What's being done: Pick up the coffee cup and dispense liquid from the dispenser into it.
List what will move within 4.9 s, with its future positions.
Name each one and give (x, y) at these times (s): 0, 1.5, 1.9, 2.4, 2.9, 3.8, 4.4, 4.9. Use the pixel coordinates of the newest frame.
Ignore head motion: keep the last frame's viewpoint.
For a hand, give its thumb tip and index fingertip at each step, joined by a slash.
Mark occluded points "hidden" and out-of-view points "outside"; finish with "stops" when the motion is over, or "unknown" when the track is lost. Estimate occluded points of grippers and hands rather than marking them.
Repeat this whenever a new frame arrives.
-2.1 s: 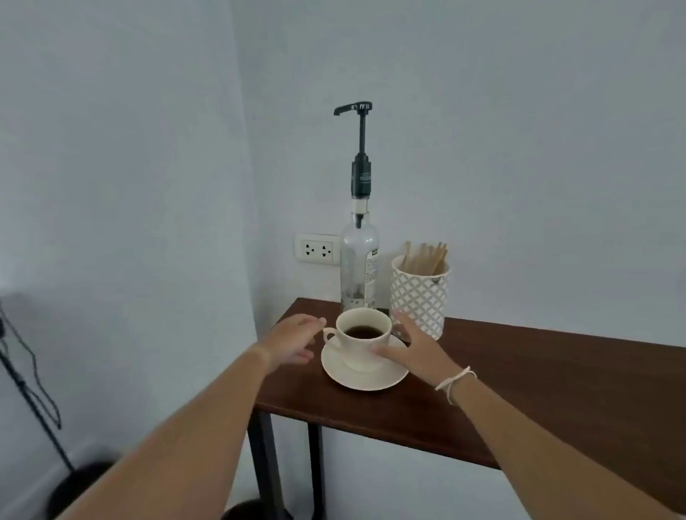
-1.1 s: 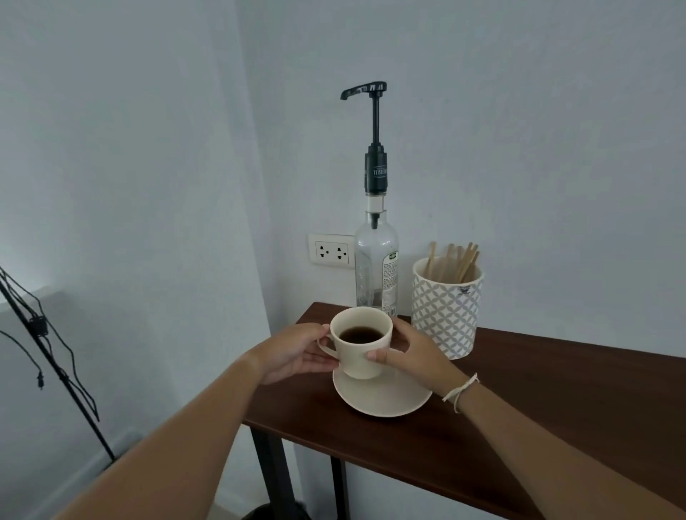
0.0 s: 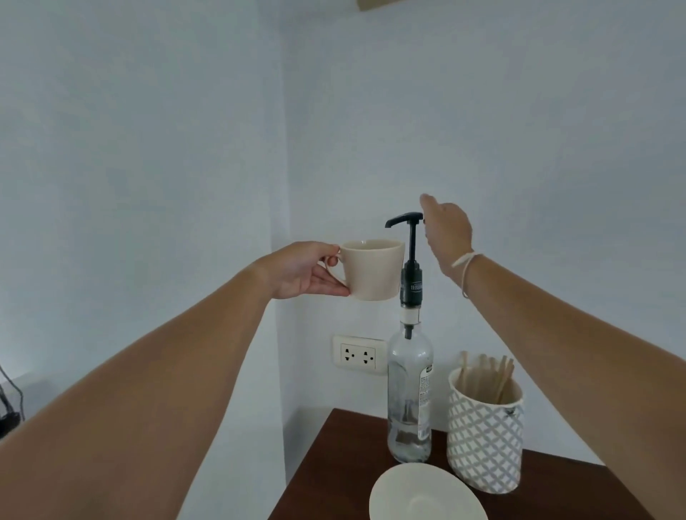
cream coffee cup: (372, 270) (385, 265) stops
black dispenser pump head: (407, 219) (405, 222) (404, 227) stops
left hand: (338, 250)/(331, 266) (353, 248)/(346, 260) stops
right hand: (425, 199)/(431, 224) (413, 219)/(407, 230) (412, 224)/(408, 234) (412, 225)/(408, 235) (412, 230)/(410, 237) (411, 222)/(402, 235) stops

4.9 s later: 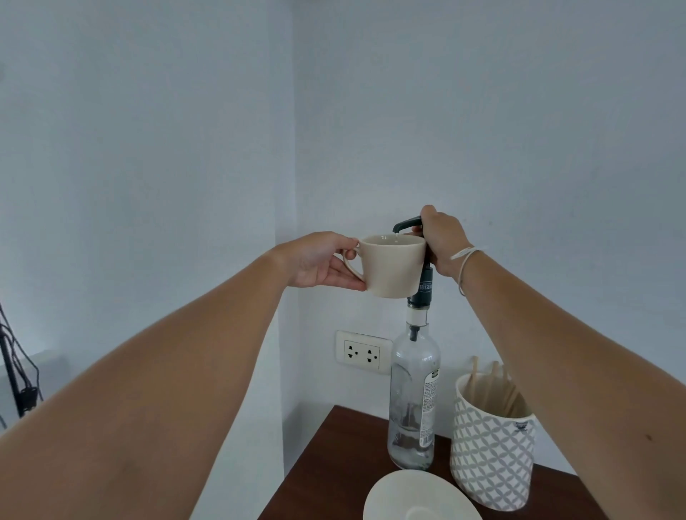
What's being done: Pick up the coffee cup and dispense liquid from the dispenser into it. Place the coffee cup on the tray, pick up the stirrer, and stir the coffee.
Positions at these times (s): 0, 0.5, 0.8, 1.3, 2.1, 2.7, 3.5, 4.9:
cream coffee cup: (391, 266) (392, 265) (391, 272) (392, 272) (385, 286) (391, 353) (419, 477) (425, 504)
left hand: (357, 245)/(349, 259) (357, 245)/(349, 260) (356, 251)/(348, 264) (357, 251)/(350, 266) (349, 266)/(341, 283) (354, 329)/(346, 348) (380, 451)/(383, 479) (388, 478)/(398, 501)
right hand: (424, 216)/(416, 227) (425, 218)/(419, 229) (423, 224)/(420, 234) (421, 222)/(415, 234) (441, 235)/(436, 249) (409, 361)/(410, 337) (436, 510)/(443, 464) (543, 391)/(535, 391)

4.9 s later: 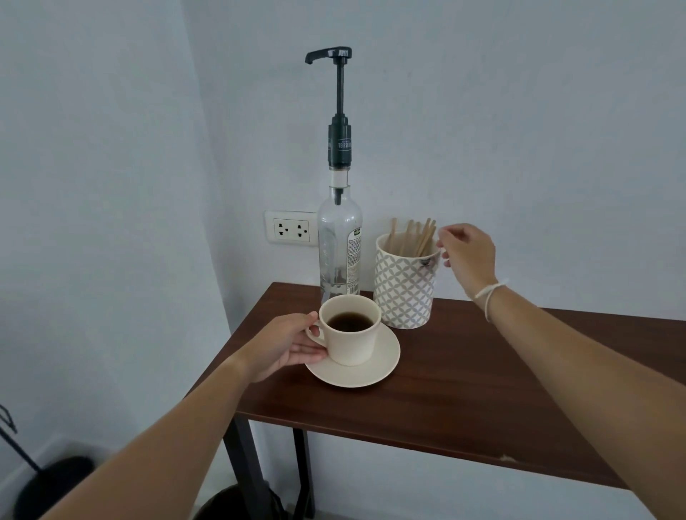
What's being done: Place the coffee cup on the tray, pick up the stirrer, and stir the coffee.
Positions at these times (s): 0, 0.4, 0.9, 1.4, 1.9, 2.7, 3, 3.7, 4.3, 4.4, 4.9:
wooden stirrer: hidden (424, 242) (421, 204) (358, 228) (360, 273) (338, 274) (354, 287) (366, 282) (342, 280) (353, 276) (371, 282)
right hand: (444, 233)/(438, 234) (430, 221)/(429, 220) (441, 156)/(437, 160) (368, 164)/(368, 167) (353, 234)/(354, 240) (337, 236)/(340, 245) (347, 251)/(351, 259) (360, 241)/(361, 250) (340, 242)/(344, 250) (349, 237)/(351, 245) (363, 242)/(365, 252)

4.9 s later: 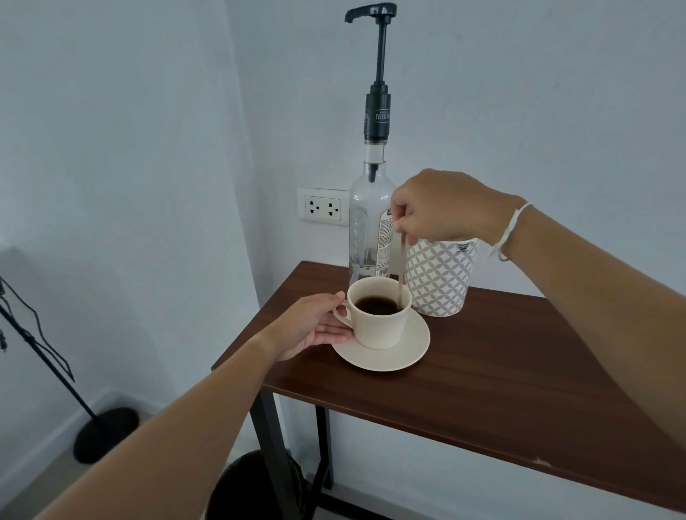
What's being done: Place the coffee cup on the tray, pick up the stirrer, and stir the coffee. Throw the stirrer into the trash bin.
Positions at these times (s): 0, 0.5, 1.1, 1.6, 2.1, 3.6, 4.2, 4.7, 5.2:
wooden stirrer: (403, 264) (377, 268) (390, 264) (395, 269) (392, 268) (440, 326) (279, 274) (182, 301) (175, 333)
left hand: (346, 296)/(349, 315) (345, 296)/(350, 314) (345, 296)/(350, 314) (345, 296)/(349, 315) (345, 297)/(349, 314) (329, 297)/(331, 298) (205, 261)/(216, 235) (178, 250)/(196, 218) (197, 272)/(217, 242)
right hand: (398, 221)/(399, 232) (377, 225)/(380, 235) (385, 225)/(388, 234) (394, 227)/(395, 238) (398, 218)/(398, 232) (516, 329)/(504, 337) (335, 297)/(335, 300) (212, 299)/(207, 305) (198, 315)/(200, 322)

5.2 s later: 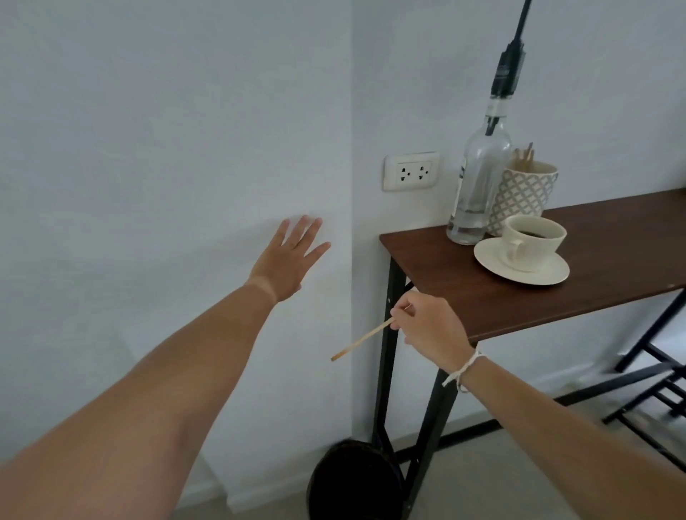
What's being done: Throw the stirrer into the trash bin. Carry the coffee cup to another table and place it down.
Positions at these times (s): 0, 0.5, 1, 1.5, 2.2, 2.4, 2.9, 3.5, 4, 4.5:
wooden stirrer: (364, 338) (347, 375) (342, 403) (346, 419) hidden hidden hidden hidden hidden hidden
left hand: (302, 278)/(327, 234) (291, 276)/(328, 238) (289, 275)/(331, 245) (290, 276)/(333, 246) (292, 275)/(331, 244) (300, 266)/(334, 245) (326, 260)/(336, 235) (483, 269)/(456, 252) (498, 265)/(477, 276) (498, 263)/(492, 281)
right hand: (394, 305)/(391, 313) (360, 341)/(363, 350) (357, 372)/(355, 381) (357, 391)/(356, 398) (366, 357)/(369, 364) (372, 332)/(374, 334) (467, 259)/(465, 262) (590, 258)/(583, 265) (564, 246)/(558, 255) (542, 244)/(534, 253)

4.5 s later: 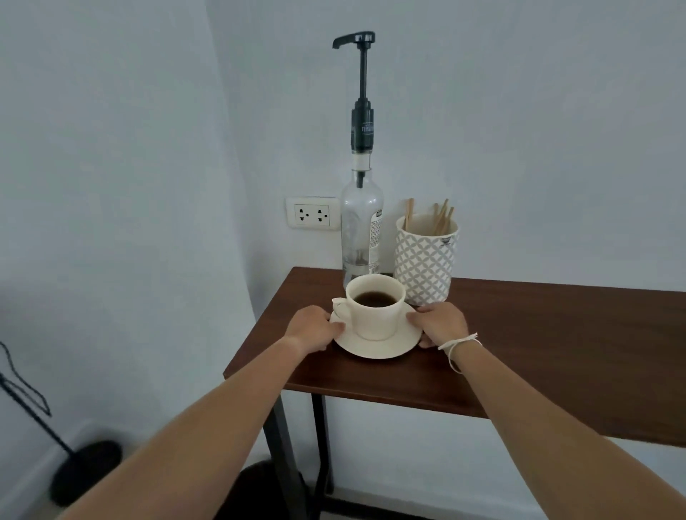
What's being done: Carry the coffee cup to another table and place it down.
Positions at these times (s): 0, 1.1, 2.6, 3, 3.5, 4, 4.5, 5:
cream coffee cup: (375, 307) (374, 305) (215, 362) outside hidden hidden hidden hidden
cream saucer: (375, 337) (374, 336) (228, 395) outside hidden hidden hidden hidden
left hand: (342, 320)/(334, 337) (345, 330)/(342, 327) (174, 416)/(174, 396) outside unknown
right hand: (413, 314)/(412, 323) (403, 321)/(409, 327) (274, 369)/(267, 364) outside unknown

